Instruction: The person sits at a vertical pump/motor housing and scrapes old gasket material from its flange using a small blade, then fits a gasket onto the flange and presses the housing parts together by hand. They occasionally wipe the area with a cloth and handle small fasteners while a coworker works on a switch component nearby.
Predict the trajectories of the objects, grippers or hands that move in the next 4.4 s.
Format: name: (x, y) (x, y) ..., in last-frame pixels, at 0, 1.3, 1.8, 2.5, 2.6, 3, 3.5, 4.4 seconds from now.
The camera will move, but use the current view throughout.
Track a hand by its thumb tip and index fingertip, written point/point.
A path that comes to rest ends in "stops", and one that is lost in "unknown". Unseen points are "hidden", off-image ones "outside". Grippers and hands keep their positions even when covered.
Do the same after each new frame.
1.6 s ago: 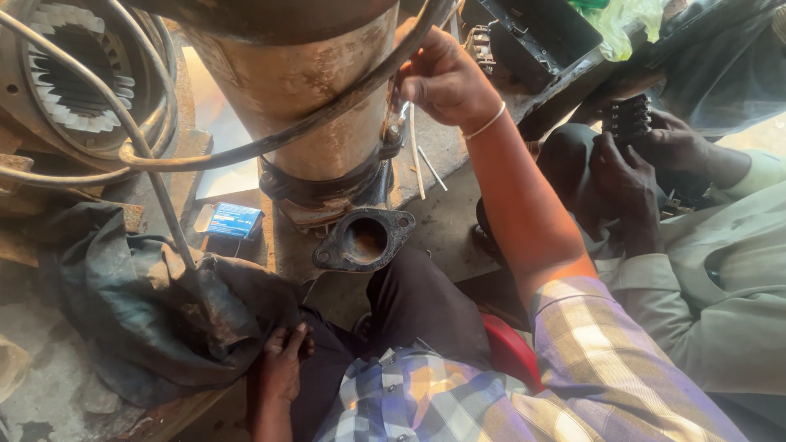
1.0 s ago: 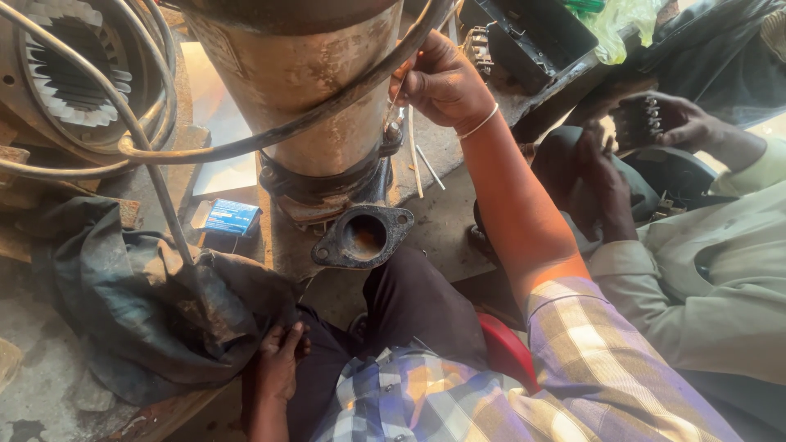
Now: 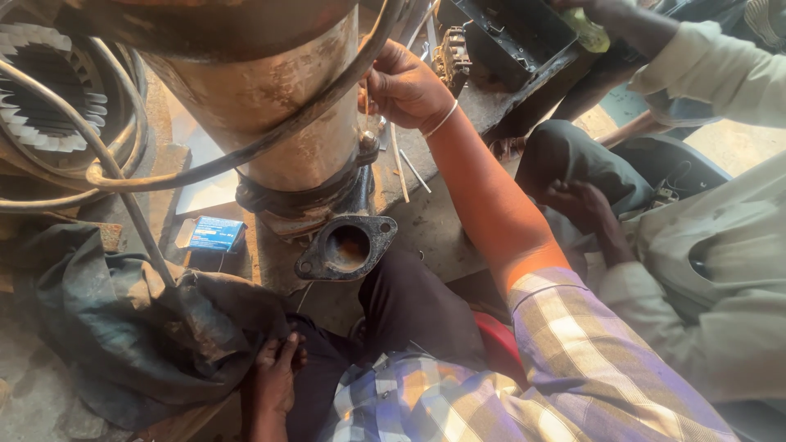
right hand: (366, 69)/(351, 52) (357, 70)/(332, 57) (350, 73)/(327, 50) (419, 121)/(380, 120) (431, 129)/(375, 132) (435, 123)/(370, 132) (424, 137)/(367, 128) (351, 250)/(349, 178)

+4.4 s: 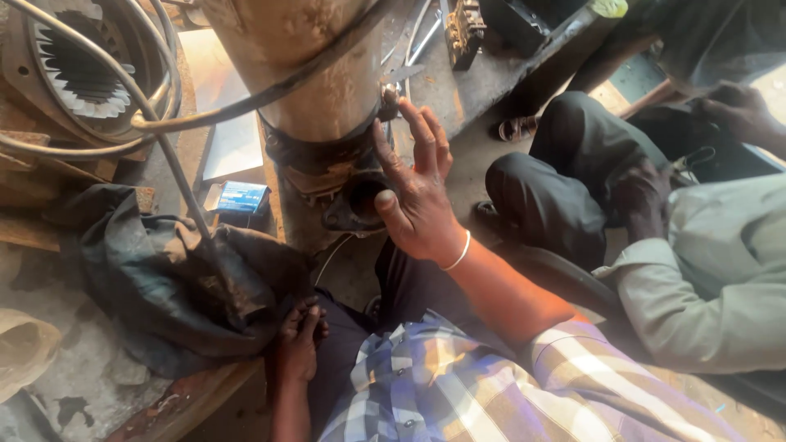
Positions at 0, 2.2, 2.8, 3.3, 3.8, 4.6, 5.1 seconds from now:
rusty cylindrical pump housing: (309, 74) (291, 52) (236, 64) (275, 109) stops
left hand: (315, 304)/(318, 294) outside outside (46, 143)/(24, 107) (155, 368)/(149, 355) (196, 373)/(187, 354) (196, 375)/(189, 358)
right hand: (381, 190)/(376, 125) (465, 149)/(465, 103) (431, 67)/(414, 33) (386, 126)/(353, 78) (383, 139)/(352, 93) (338, 214)/(313, 167) (383, 138)/(349, 93)

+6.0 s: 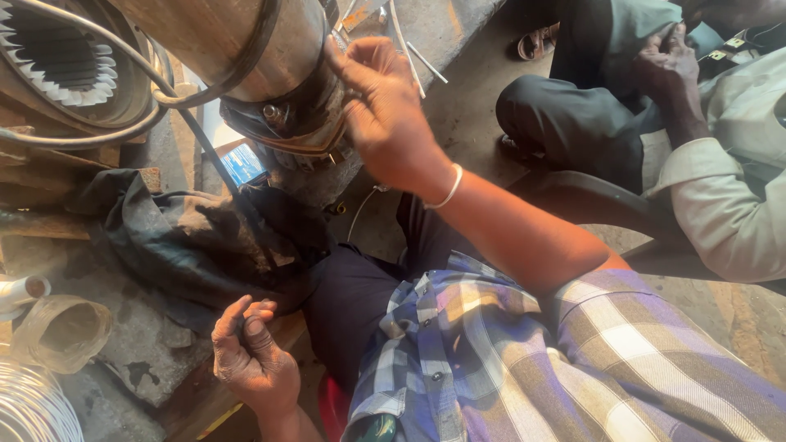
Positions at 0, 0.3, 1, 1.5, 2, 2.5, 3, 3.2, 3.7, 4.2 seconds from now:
small black piece of gasket material: (243, 327) (243, 331) (252, 328) (251, 327) (258, 322) (265, 322) (268, 320) (270, 321) (292, 313) (297, 313)
left hand: (255, 314)/(246, 299) (252, 320)/(245, 305) (263, 315)/(255, 299) (263, 316)/(256, 299) (269, 311)/(265, 296) (274, 311)/(272, 294) (278, 307)/(275, 291) (280, 307)/(279, 293) (298, 305)/(299, 291) (303, 299)/(304, 287)
right hand: (355, 108)/(323, 45) (344, 118)/(326, 48) (381, 81)/(325, 18) (365, 106)/(322, 40) (346, 135)/(320, 58) (366, 94)/(335, 36) (344, 130)/(322, 57) (329, 147)/(310, 92) (359, 87)/(325, 22) (337, 132)/(324, 49)

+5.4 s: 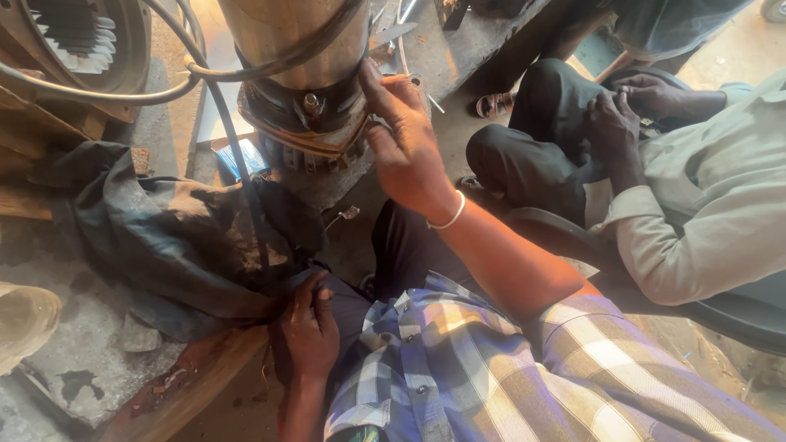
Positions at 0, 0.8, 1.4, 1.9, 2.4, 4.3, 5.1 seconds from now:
dark grey cloth rag: (184, 246) (184, 246) (184, 246) (184, 246) (197, 248) (197, 227) (197, 227)
left hand: (323, 289)/(323, 273) (313, 293)/(313, 279) (316, 294)/(316, 279) (311, 292)/(313, 277) (323, 294)/(314, 285) (51, 271)/outside (230, 54)/(216, 26)
right hand: (376, 133)/(360, 60) (376, 125)/(360, 50) (347, 151)/(341, 80) (346, 185)/(310, 149) (224, 301)/(214, 294) (366, 176)/(372, 131) (444, 13)/outside

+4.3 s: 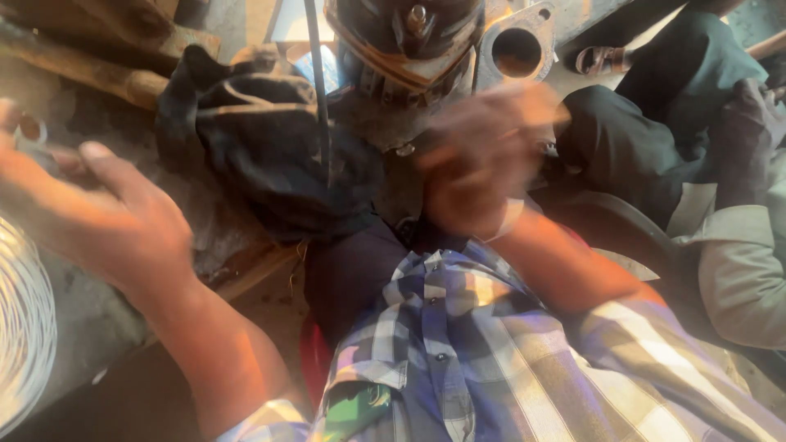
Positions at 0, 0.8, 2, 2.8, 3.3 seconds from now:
rusty cylindrical pump housing: (405, 31) outside (425, 72) stops
small black piece of gasket material: hidden hidden (420, 228) (411, 216) (391, 224)
left hand: (116, 161)/(50, 119) outside (421, 241)/(428, 209) (396, 222)/(404, 207) (379, 232)/(384, 218)
right hand: (453, 132)/(476, 79) outside (433, 243)/(424, 228) (507, 130)/(502, 127) unknown

